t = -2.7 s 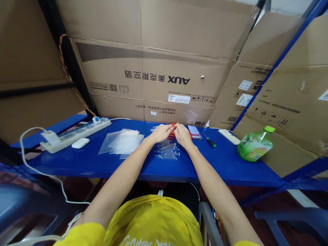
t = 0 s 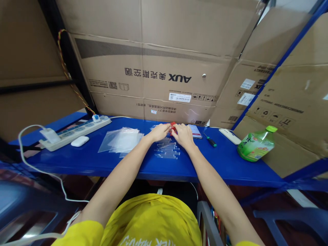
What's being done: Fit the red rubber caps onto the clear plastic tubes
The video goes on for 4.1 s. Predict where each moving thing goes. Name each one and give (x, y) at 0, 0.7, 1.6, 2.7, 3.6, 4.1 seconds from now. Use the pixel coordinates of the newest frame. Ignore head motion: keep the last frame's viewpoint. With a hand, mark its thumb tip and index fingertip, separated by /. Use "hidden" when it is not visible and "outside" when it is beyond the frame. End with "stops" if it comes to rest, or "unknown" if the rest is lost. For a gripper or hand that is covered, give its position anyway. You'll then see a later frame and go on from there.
left hand: (171, 128)/(171, 132) (172, 128)/(172, 133) (172, 130)/(172, 133) (173, 129)/(172, 132) (174, 126)/(173, 131) (175, 122)/(175, 122)
right hand: (172, 130)/(173, 129) (174, 130)/(174, 131) (174, 130)/(175, 130) (176, 127)/(177, 129) (176, 125)/(177, 122) (176, 124)/(175, 122)

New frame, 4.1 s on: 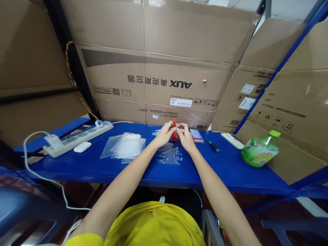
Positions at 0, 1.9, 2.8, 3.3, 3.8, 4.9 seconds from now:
left hand: (177, 127)/(177, 127) (180, 137)/(178, 140) (173, 129)/(171, 134) (178, 132)/(176, 136) (180, 136)/(183, 137) (179, 136)/(186, 136)

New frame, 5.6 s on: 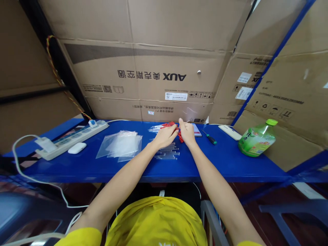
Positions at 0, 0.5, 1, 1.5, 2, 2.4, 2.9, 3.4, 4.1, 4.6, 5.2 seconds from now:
left hand: (177, 130)/(177, 132) (177, 131)/(180, 131) (178, 130)/(179, 130) (177, 130)/(181, 128) (178, 130)/(180, 132) (178, 129)/(181, 133) (177, 130)/(179, 133) (177, 130)/(182, 132) (177, 130)/(178, 132) (173, 128)/(176, 131) (173, 124)/(175, 125)
right hand: (179, 118)/(183, 131) (180, 119)/(180, 132) (180, 119)/(179, 131) (181, 119)/(178, 131) (184, 117)/(184, 131) (182, 120)/(183, 131) (179, 121)/(179, 132) (179, 121)/(178, 131) (179, 120)/(180, 132) (177, 120)/(175, 131) (181, 119)/(180, 129)

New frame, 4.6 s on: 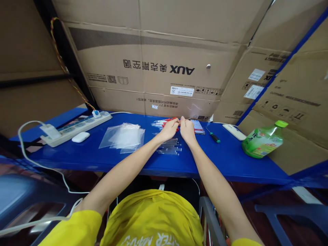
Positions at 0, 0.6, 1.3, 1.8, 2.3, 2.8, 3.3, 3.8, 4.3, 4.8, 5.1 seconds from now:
red rubber cap: hidden hidden (175, 116) (178, 122) stops
left hand: (177, 124)/(179, 127) (177, 119)/(179, 120) (174, 114)/(174, 120) (176, 122)/(175, 127) stops
right hand: (181, 115)/(178, 126) (186, 115)/(184, 124) (177, 122)/(180, 111) (177, 126)/(176, 124) (178, 125)/(176, 124) (177, 126)/(176, 124) (177, 127)/(176, 126) (179, 125)/(177, 125) stops

